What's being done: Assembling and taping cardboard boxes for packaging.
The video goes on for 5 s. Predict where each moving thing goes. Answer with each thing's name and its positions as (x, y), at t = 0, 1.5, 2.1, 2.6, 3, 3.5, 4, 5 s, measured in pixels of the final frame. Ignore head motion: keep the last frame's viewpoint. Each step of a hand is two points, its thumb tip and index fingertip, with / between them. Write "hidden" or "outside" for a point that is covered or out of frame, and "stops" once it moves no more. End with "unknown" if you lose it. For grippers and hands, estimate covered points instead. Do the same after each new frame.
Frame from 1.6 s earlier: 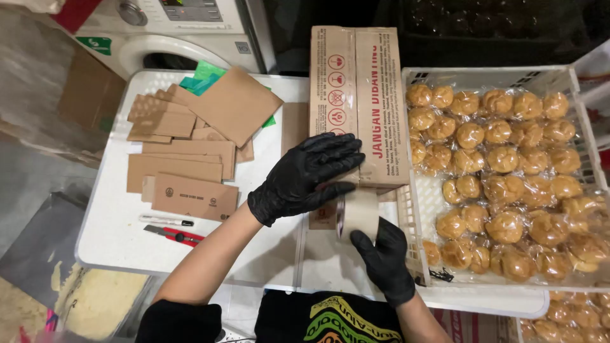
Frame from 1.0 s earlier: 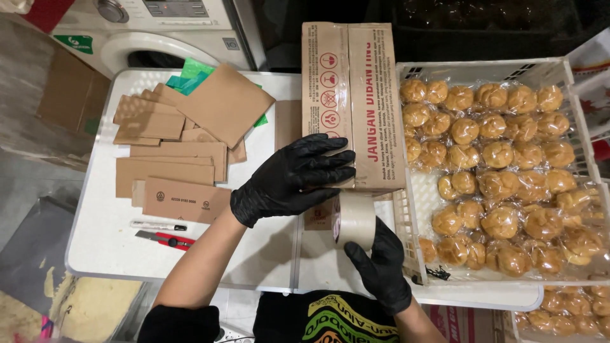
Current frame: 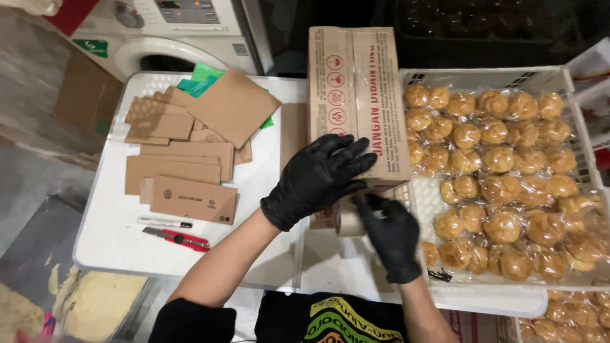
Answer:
roll of clear packing tape: (351, 217) (362, 212) (361, 215) (361, 218) (359, 218) (358, 224) (365, 236) (367, 269)
red utility knife: (178, 238) (169, 238) (389, 211) (402, 213) (396, 201) (378, 189) (382, 212) (378, 232)
left hand: (367, 184)/(376, 160) (172, 235)/(178, 246) (367, 252)/(359, 219) (364, 224)/(348, 196) (364, 218)/(351, 195) (363, 217)/(352, 201) (363, 227)/(361, 216) (360, 260)/(364, 250)

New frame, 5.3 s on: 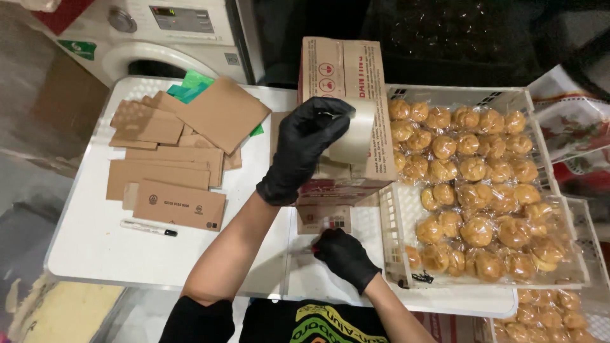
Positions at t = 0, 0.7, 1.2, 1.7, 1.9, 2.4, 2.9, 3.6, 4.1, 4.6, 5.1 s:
roll of clear packing tape: (349, 131) (354, 140) (352, 137) (352, 136) (353, 134) (354, 138) (305, 260) (286, 245) (283, 220) stops
red utility knife: (315, 250) (340, 244) stops
left hand: (350, 120)/(344, 109) (363, 119)/(360, 103) (361, 118)/(360, 103) (362, 117)/(360, 101) (362, 117)/(360, 101) (363, 120)/(359, 102) (311, 244)/(306, 225) (291, 252)/(284, 232) (283, 238)/(278, 217) (285, 249)/(278, 221) (285, 246)/(279, 222)
right hand: (311, 252)/(316, 243) (337, 205)/(353, 215) (337, 196)/(348, 208) (337, 193)/(347, 205) (339, 188)/(346, 203) (352, 211)/(351, 212) (364, 250)/(366, 235) (292, 236)/(291, 229) (288, 239)/(291, 235) (289, 242)/(294, 238) (292, 246)/(300, 239)

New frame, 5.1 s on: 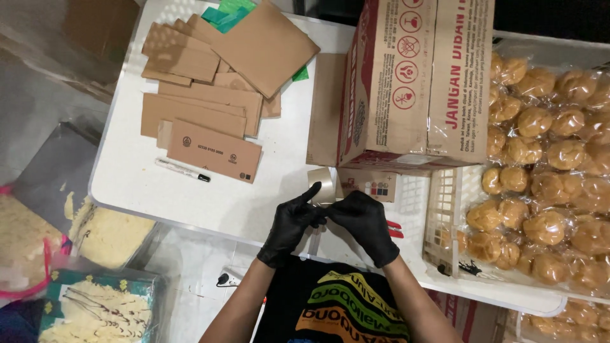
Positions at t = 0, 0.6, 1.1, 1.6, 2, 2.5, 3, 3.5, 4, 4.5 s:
brown cardboard box with red print: (419, 84) (419, 84) (419, 84) (419, 84) (419, 84) (431, 67) (385, 36) (377, 76) (427, 99) (411, 119)
roll of clear packing tape: (321, 187) (328, 188) (327, 190) (291, 194) (264, 191) (260, 210) stops
red utility knife: (393, 229) (393, 229) (393, 229) (393, 229) (367, 219) (378, 229) (414, 226) (409, 256) stops
left hand: (320, 212)/(317, 185) (328, 208)/(322, 182) (324, 212)/(319, 184) (296, 195)/(294, 177) (294, 199)/(291, 173) (435, 161)/(468, 120) (354, 140)/(348, 83) (272, 158)/(275, 150) (324, 129)/(303, 75) (338, 177)/(326, 135)
right hand: (329, 213)/(338, 207) (342, 206)/(365, 182) (334, 201)/(353, 174) (338, 208)/(332, 197) (374, 219)/(378, 212) (379, 243)/(385, 234) (394, 228)/(411, 205) (543, 177)/(562, 161) (433, 197)/(426, 185) (390, 139)/(408, 78)

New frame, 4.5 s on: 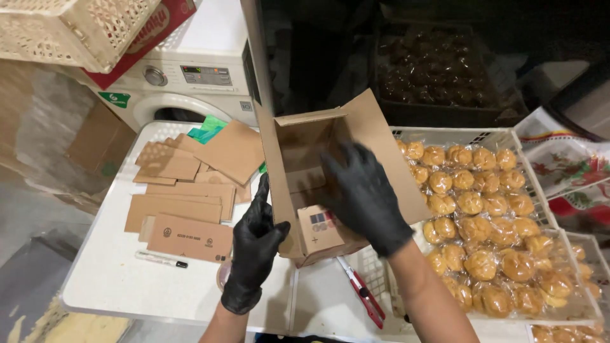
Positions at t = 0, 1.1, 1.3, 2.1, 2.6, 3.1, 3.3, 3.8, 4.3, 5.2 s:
brown cardboard box with red print: (334, 181) (326, 178) (325, 179) (320, 180) (320, 180) (320, 180) (320, 180) (320, 180) (321, 176) (333, 184)
roll of clear packing tape: (225, 276) (225, 276) (225, 276) (225, 276) (225, 276) (225, 276) (225, 276) (234, 268) (244, 260) (331, 180)
left hand: (288, 226)/(275, 196) (325, 204)/(320, 176) (318, 198)/(309, 170) (237, 228)/(152, 196) (219, 220)/(235, 230) (336, 272)/(334, 260) (354, 284)/(349, 289) (270, 259)/(261, 242) (256, 280)/(243, 235) (314, 117)/(311, 109)
right hand: (320, 195)/(322, 155) (349, 198)/(347, 197) (344, 198)/(347, 194) (266, 296)/(270, 298) (249, 292)/(255, 293) (303, 190)/(333, 172) (384, 186)/(369, 173) (357, 164)/(370, 144) (318, 204)/(316, 172) (314, 210)/(335, 173)

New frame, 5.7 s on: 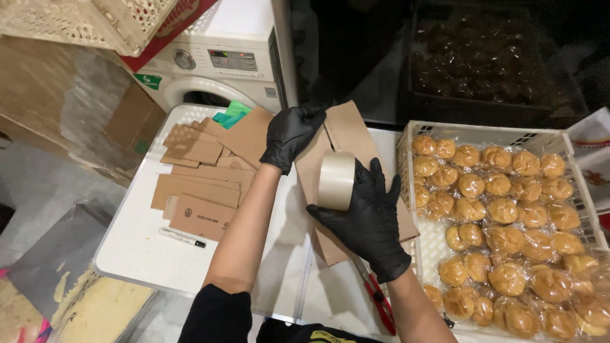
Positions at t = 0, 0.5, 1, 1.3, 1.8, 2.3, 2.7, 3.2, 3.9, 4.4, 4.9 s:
roll of clear packing tape: (336, 181) (337, 173) (348, 173) (354, 172) (350, 174) (349, 185) (352, 174) (354, 172) (362, 171) (369, 169) (390, 196)
left hand: (324, 111)/(319, 106) (322, 113)/(319, 108) (333, 147)/(329, 159) (340, 139)/(337, 140) (327, 82)/(324, 77) (310, 64)/(314, 62) (319, 69)/(319, 68) (321, 71)/(318, 71) (343, 83)/(336, 78) (365, 84)/(356, 77) (386, 115)/(377, 108)
right hand: (316, 197)/(357, 158) (330, 216)/(355, 162) (334, 212)/(360, 170) (334, 206)/(360, 167) (347, 202)/(354, 182) (340, 210)/(351, 191) (339, 204)/(358, 183) (343, 205)/(362, 187) (346, 201)/(364, 186) (348, 200)/(368, 184) (361, 219)/(373, 203)

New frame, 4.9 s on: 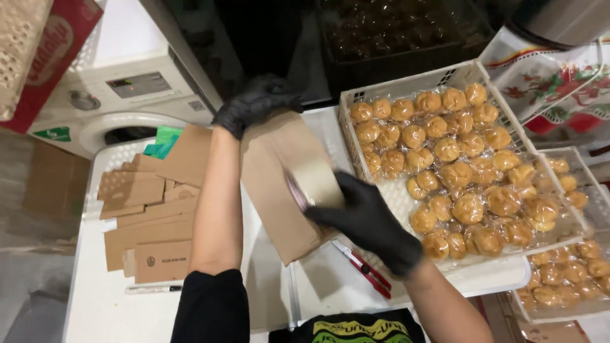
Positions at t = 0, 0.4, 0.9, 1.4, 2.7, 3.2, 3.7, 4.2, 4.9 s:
brown cardboard box with red print: (291, 186) (294, 175) (302, 166) (302, 166) (305, 165) (311, 162) (318, 153) stops
roll of clear packing tape: (315, 189) (354, 236) (356, 246) (354, 246) (354, 246) (353, 242) (357, 242) (348, 232) (350, 233)
left hand: (304, 99)/(295, 94) (322, 132)/(321, 127) (362, 168)/(338, 164) (343, 196)/(362, 164) (351, 184)/(363, 163) (295, 107)/(283, 77) (341, 255)/(355, 186) (352, 165)/(362, 133) (343, 126)/(345, 123)
right hand: (303, 215)/(311, 195) (350, 247)/(350, 244) (349, 247)/(356, 259) (349, 250)/(356, 258) (348, 249)/(363, 262) (348, 244)/(360, 261) (349, 238)/(355, 257) (343, 233)/(343, 236) (346, 236)/(347, 243)

